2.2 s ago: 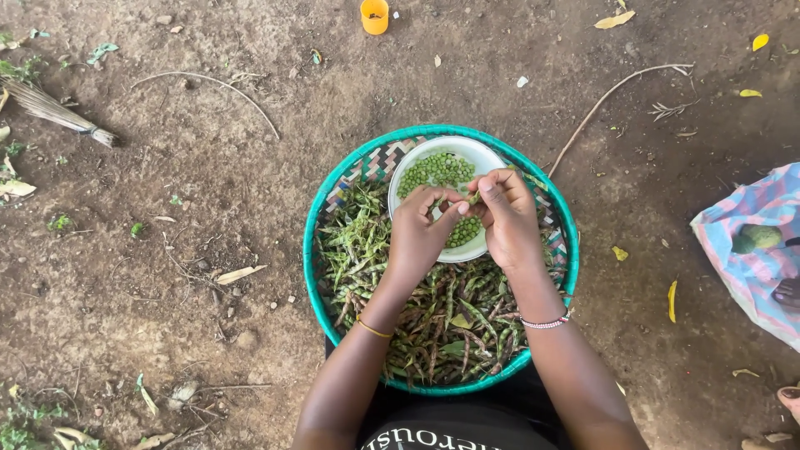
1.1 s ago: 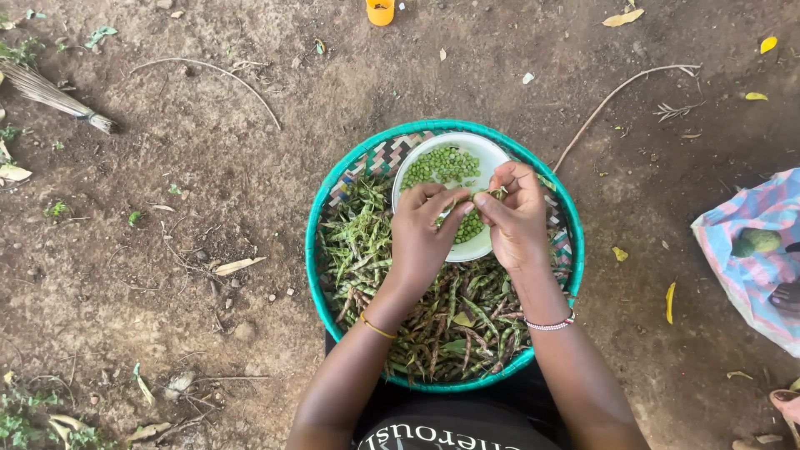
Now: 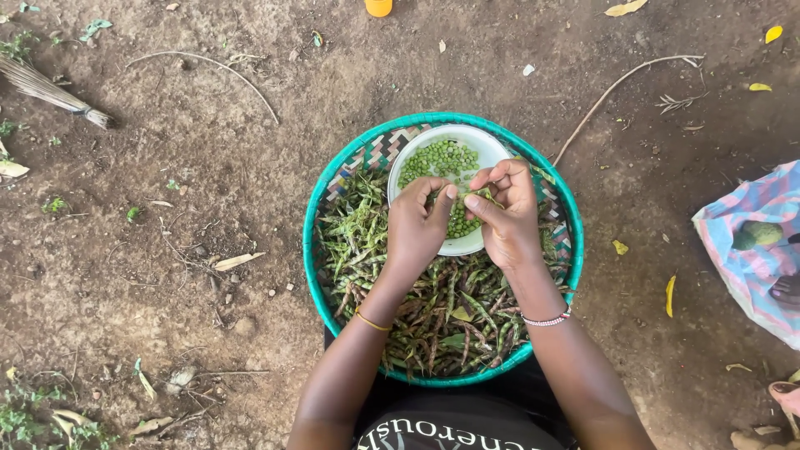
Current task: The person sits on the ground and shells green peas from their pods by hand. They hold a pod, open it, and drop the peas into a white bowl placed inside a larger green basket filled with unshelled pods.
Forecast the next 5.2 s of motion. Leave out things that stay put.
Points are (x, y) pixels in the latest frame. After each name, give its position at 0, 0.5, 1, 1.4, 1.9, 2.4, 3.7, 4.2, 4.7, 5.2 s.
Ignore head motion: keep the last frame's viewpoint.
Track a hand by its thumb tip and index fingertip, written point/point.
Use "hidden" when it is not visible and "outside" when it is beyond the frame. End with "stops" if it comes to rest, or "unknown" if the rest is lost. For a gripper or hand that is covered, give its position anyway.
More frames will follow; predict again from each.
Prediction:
green pea pod: (472, 195) (466, 195) (389, 223) hidden hidden hidden hidden hidden hidden hidden
green pea pod: hidden hidden hidden hidden (472, 185) (467, 185) (465, 190) (456, 193) (458, 196) (461, 199)
left hand: (447, 183)/(453, 185) (438, 175)/(448, 182) (376, 233)/(379, 227) (398, 202)/(425, 189) (461, 185)/(475, 173) (464, 178)/(460, 170) (463, 199)/(459, 186) (446, 187)/(450, 188) (455, 193)/(456, 198) (456, 189)/(454, 205)
right hand: (466, 195)/(496, 177) (481, 190)/(492, 180) (482, 199)/(479, 173) (469, 202)/(462, 185) (481, 180)/(466, 199) (469, 189)/(469, 180) (471, 191)/(466, 186) (466, 192)/(458, 185) (456, 196)/(456, 195) (472, 187)/(457, 181)

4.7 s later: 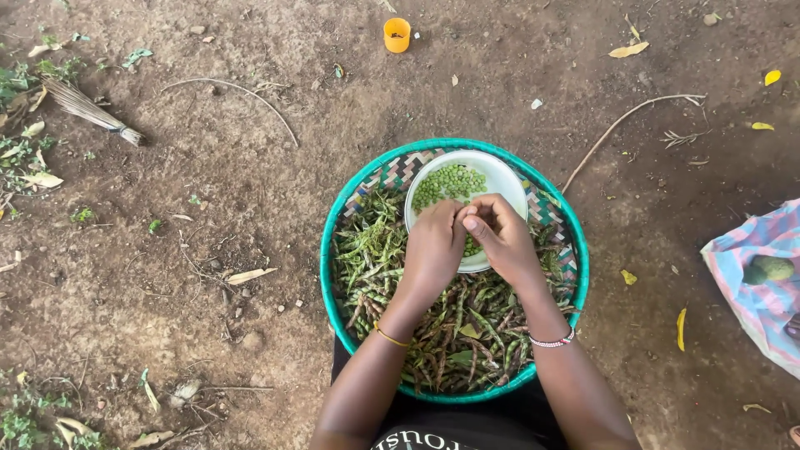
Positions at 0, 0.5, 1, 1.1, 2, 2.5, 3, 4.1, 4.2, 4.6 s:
green pea pod: (469, 213) (472, 216) (467, 229) (465, 231) (471, 209) (479, 212) (482, 220) hidden hidden hidden
left hand: (466, 210)/(467, 216) (467, 206)/(465, 221) (459, 205)/(458, 217) (453, 203)/(458, 217) (448, 203)/(446, 197) (483, 216)/(478, 210) (473, 216)/(478, 220) (366, 255)/(387, 244) (381, 255)/(394, 244) (473, 333)/(450, 314)
right hand: (467, 213)/(467, 212) (482, 205)/(468, 200) (470, 227)/(483, 214) (467, 228)/(481, 218) (485, 212)/(484, 196) (486, 211)/(482, 204) (490, 210)/(478, 213) (576, 191)/(575, 181) (574, 190)/(571, 180) (562, 190)/(559, 182)

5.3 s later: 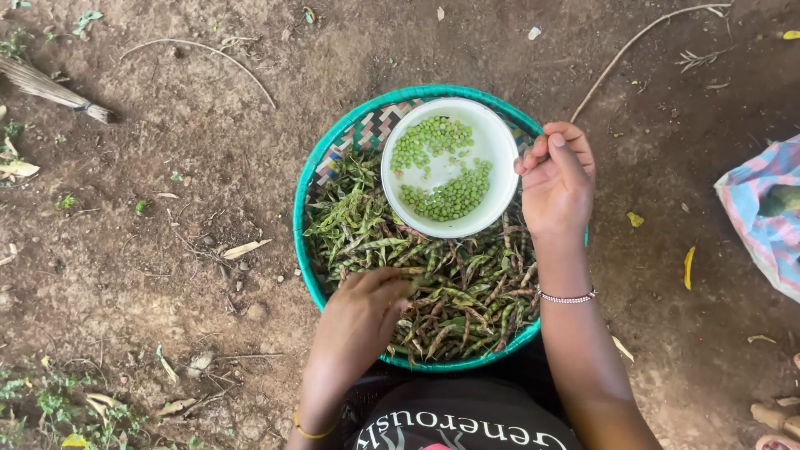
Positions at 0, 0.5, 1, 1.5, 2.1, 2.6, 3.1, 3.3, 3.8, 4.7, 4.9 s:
handful of pea pods: hidden hidden hidden (367, 289) hidden hidden (425, 267) (437, 255) (495, 200) hidden hidden
left hand: (403, 299)/(409, 286) (405, 277)/(405, 251) (406, 277)/(414, 273) (390, 290)/(387, 286) (406, 253)/(409, 247) (427, 270)/(426, 261) (418, 283)/(413, 268) (433, 294)/(432, 282) (328, 253)/(358, 269) (338, 248)/(354, 241) (342, 239)/(347, 228)
right hand: (553, 137)/(550, 133) (553, 139)/(549, 130) (552, 139)/(549, 131) (549, 140)/(550, 135) (533, 143)/(530, 137) (520, 148)/(515, 142) (434, 272)/(416, 257) (448, 243)/(434, 238) (506, 174)/(489, 183) (435, 206)/(442, 204) (433, 201)/(430, 197)

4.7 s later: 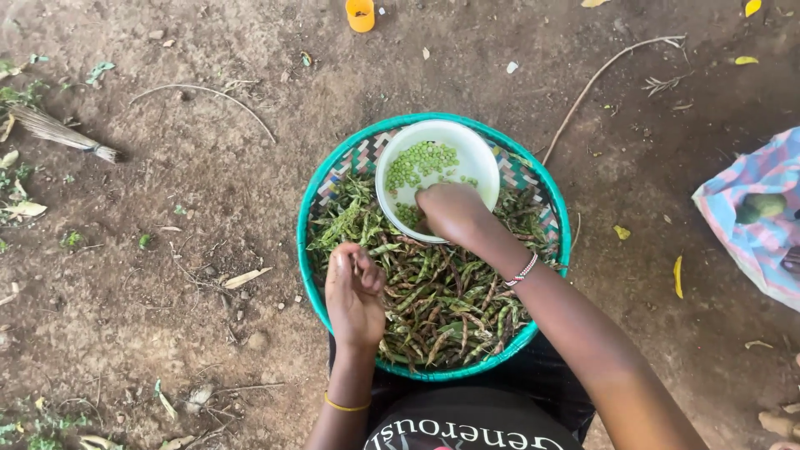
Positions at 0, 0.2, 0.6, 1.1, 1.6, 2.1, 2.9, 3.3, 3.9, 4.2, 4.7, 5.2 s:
left hand: (339, 256)/(354, 249) (343, 247)/(347, 237) (317, 246)/(352, 235) (329, 220)/(330, 224) (401, 154)/(415, 140) (447, 188)/(445, 172) (443, 194)/(451, 214) (431, 186)/(448, 202) (449, 192)/(445, 182) (449, 193)/(445, 183) (441, 184)/(445, 184) (423, 180)/(440, 185)
right hand: (428, 219)/(434, 217) (425, 212)/(422, 209) (391, 293)/(393, 283) (432, 328)/(423, 279) (420, 178)/(426, 204) (451, 165)/(443, 181) (445, 180)/(440, 189) (447, 175)/(442, 179) (448, 177)/(455, 184) (451, 174)/(464, 186) (458, 171)/(449, 180) (463, 173)/(451, 183)

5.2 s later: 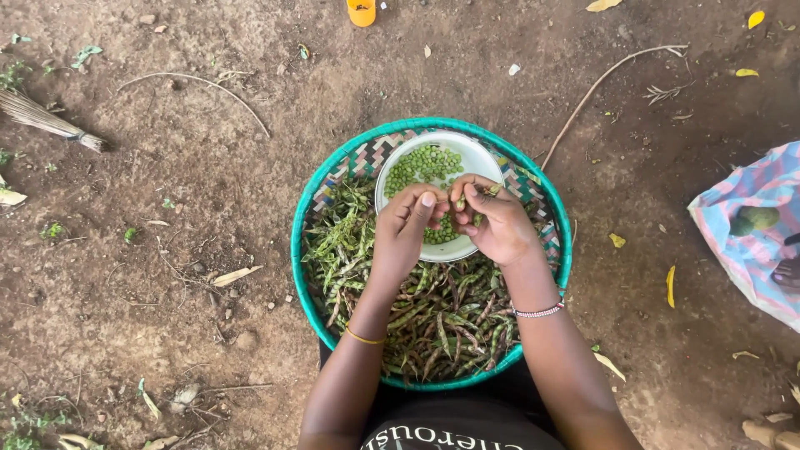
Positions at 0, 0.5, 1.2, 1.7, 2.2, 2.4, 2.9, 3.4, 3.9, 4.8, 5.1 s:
left hand: (426, 193)/(443, 198) (434, 194)/(437, 184) (434, 196)/(445, 186) (438, 194)/(453, 194) (417, 187)/(434, 197) (416, 189)/(433, 197) (442, 203)/(431, 193) (444, 200)/(439, 189) (444, 202)/(441, 197) (462, 211)/(458, 190) (459, 207)/(461, 193)
right hand: (466, 185)/(453, 193) (437, 199)/(437, 187) (454, 193)/(451, 197) (460, 190)/(456, 193) (455, 199)/(447, 204) (463, 191)/(456, 196) (458, 192)/(453, 196) (445, 199)/(455, 195) (447, 196)/(454, 194) (478, 173)/(426, 167) (475, 184)/(429, 174)

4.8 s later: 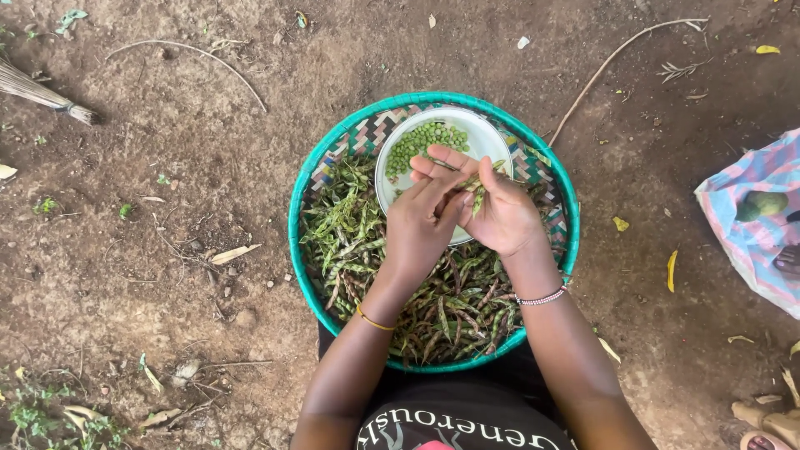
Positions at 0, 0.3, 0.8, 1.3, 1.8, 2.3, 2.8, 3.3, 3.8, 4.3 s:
handful of pea pods: (482, 184) (481, 186) (494, 174) (494, 177) (489, 190) (501, 177) (497, 179) (475, 183) (487, 182) (479, 188)
pale green pea pod: hidden hidden (455, 180) (461, 187) (460, 185) (460, 182) (463, 191) (446, 184) (396, 204) hidden
left hand: (469, 195)/(466, 172) (467, 190)/(469, 175) (452, 187)/(449, 167) (455, 188)/(460, 178) (421, 179)/(437, 196) (460, 183)/(462, 178) (460, 187)/(463, 187) (432, 182)/(435, 185) (396, 183)/(394, 192) (416, 174)/(428, 173)
right hand: (487, 155)/(432, 147) (483, 166)/(435, 155) (464, 175)/(456, 167) (470, 180)/(466, 175) (446, 194)/(445, 192) (467, 172)/(461, 168) (468, 177)/(462, 176) (446, 197)/(448, 176) (483, 155)/(456, 154) (481, 156)/(447, 141)

